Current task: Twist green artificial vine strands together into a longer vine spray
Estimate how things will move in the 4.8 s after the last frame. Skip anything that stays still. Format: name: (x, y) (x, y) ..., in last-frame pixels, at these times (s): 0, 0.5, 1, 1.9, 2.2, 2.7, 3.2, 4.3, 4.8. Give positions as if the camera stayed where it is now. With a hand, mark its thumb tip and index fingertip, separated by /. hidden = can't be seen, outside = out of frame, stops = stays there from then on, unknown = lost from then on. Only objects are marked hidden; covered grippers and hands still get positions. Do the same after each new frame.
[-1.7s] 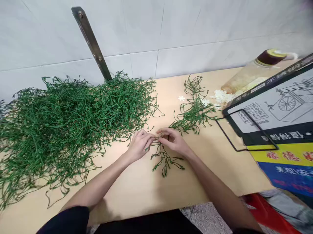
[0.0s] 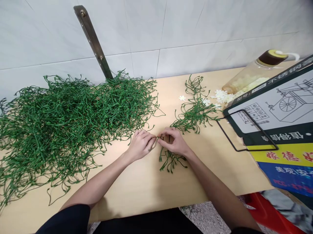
green artificial vine sprig: (170, 155) (169, 154) (168, 154) (160, 153) (157, 151) (155, 152) (156, 150) (154, 143) (158, 144)
left hand: (155, 139)/(156, 139) (159, 142)/(155, 140) (153, 138)/(153, 141) (152, 138)/(153, 141) (151, 139)/(153, 141) (152, 139)/(154, 140) (151, 138)/(154, 141) (142, 129)/(145, 124) (153, 139)/(154, 133)
right hand: (158, 140)/(158, 139) (155, 137)/(158, 139) (158, 137)/(159, 137) (158, 135)/(163, 138) (157, 135)/(166, 142) (158, 135)/(169, 143) (160, 134)/(168, 142) (160, 134)/(161, 136) (164, 135)/(161, 136)

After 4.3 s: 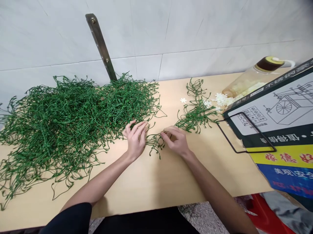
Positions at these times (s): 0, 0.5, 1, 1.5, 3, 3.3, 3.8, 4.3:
green artificial vine sprig: (156, 142) (159, 144) (161, 145) (161, 149) (169, 151) (169, 149) (168, 145) (167, 142)
left hand: (144, 129)/(148, 124) (155, 138)/(156, 133) (157, 140)/(157, 141) (159, 143)/(160, 140) (154, 140)/(163, 138) (154, 138)/(163, 134) (154, 136)/(157, 135) (155, 137)/(157, 137)
right hand: (162, 133)/(162, 135) (165, 134)/(163, 135) (164, 137)/(163, 137) (163, 141)/(161, 140) (159, 145)/(159, 141) (159, 141)/(157, 140) (162, 138)/(163, 141) (162, 135)/(169, 143)

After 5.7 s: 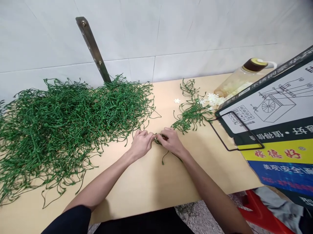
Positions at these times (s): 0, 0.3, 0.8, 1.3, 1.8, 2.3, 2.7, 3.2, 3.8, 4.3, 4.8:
green artificial vine sprig: (162, 140) (161, 139) (161, 143) (161, 141) (161, 144) (160, 143) (158, 147) (162, 147) (160, 146) stops
left hand: (153, 136)/(152, 140) (153, 136)/(152, 143) (141, 127)/(143, 119) (154, 136)/(154, 131) (154, 137)/(154, 133) (152, 135)/(155, 135) (149, 134)/(153, 134) (149, 134)/(152, 135) (150, 135)/(153, 136) (151, 136)/(154, 136) (153, 136)/(151, 138)
right hand: (156, 134)/(164, 141) (158, 135)/(166, 142) (162, 129)/(160, 135) (160, 131)/(157, 129) (159, 135)/(155, 132) (159, 132)/(155, 132) (156, 136)/(152, 136) (158, 136)/(159, 141) (158, 133)/(167, 143) (158, 132)/(167, 141) (156, 135)/(154, 136)

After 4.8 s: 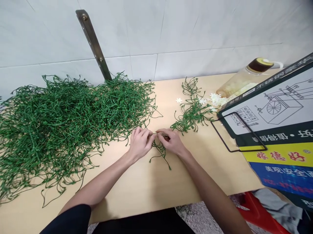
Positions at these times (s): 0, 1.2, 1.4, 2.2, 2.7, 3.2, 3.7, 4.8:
green artificial vine sprig: (160, 147) (158, 147) (159, 147) (159, 146) (160, 144) (157, 143) (157, 140) (161, 144)
left hand: (155, 135)/(152, 138) (147, 130)/(149, 134) (141, 127)/(143, 125) (155, 142)/(160, 138) (158, 144)/(160, 141) (155, 140)/(157, 140) (158, 141)/(159, 135) (154, 137)/(152, 140)
right hand: (158, 134)/(156, 135) (156, 135)/(163, 141) (163, 135)/(157, 137) (160, 135)/(160, 132) (164, 132)/(163, 134) (156, 142)/(159, 140) (161, 139)/(160, 140) (158, 139)/(159, 143)

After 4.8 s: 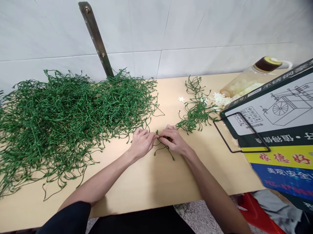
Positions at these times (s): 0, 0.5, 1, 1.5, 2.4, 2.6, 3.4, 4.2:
green artificial vine sprig: (162, 142) (161, 142) (162, 142) (161, 138) (157, 135) (157, 136) (158, 136) (163, 138)
left hand: (155, 136)/(153, 138) (154, 135)/(153, 138) (154, 136)/(153, 138) (142, 125)/(141, 118) (157, 139)/(159, 133) (157, 139)/(160, 131) (157, 138)/(158, 133) (156, 138)/(157, 137)
right hand: (159, 138)/(160, 141) (160, 136)/(164, 143) (161, 135)/(163, 141) (160, 134)/(162, 134) (158, 139)/(161, 136) (159, 137)/(159, 136) (164, 137)/(166, 136) (164, 141)/(157, 138)

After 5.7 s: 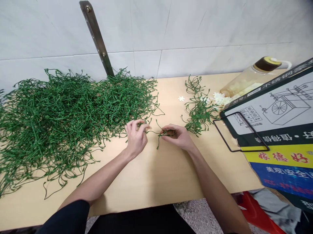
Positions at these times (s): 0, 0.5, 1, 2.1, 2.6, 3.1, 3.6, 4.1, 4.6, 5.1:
green artificial vine sprig: (162, 133) (162, 132) (163, 131) (160, 132) (161, 133) (164, 136) (164, 136) (170, 135) (164, 132) (166, 130)
left hand: (140, 131)/(149, 127) (159, 140)/(158, 133) (151, 132)/(152, 132) (155, 137)/(161, 131) (157, 137)/(159, 134) (158, 138)/(159, 136) (156, 137)/(158, 135) (151, 131)/(154, 127) (159, 139)/(160, 132) (147, 132)/(152, 127)
right hand: (161, 137)/(162, 132) (163, 133)/(164, 132) (163, 135)/(169, 134) (161, 137)/(162, 134) (160, 136)/(158, 135) (161, 138)/(160, 138) (159, 135)/(160, 137) (161, 131)/(164, 135) (163, 130)/(164, 132) (166, 131)/(163, 126)

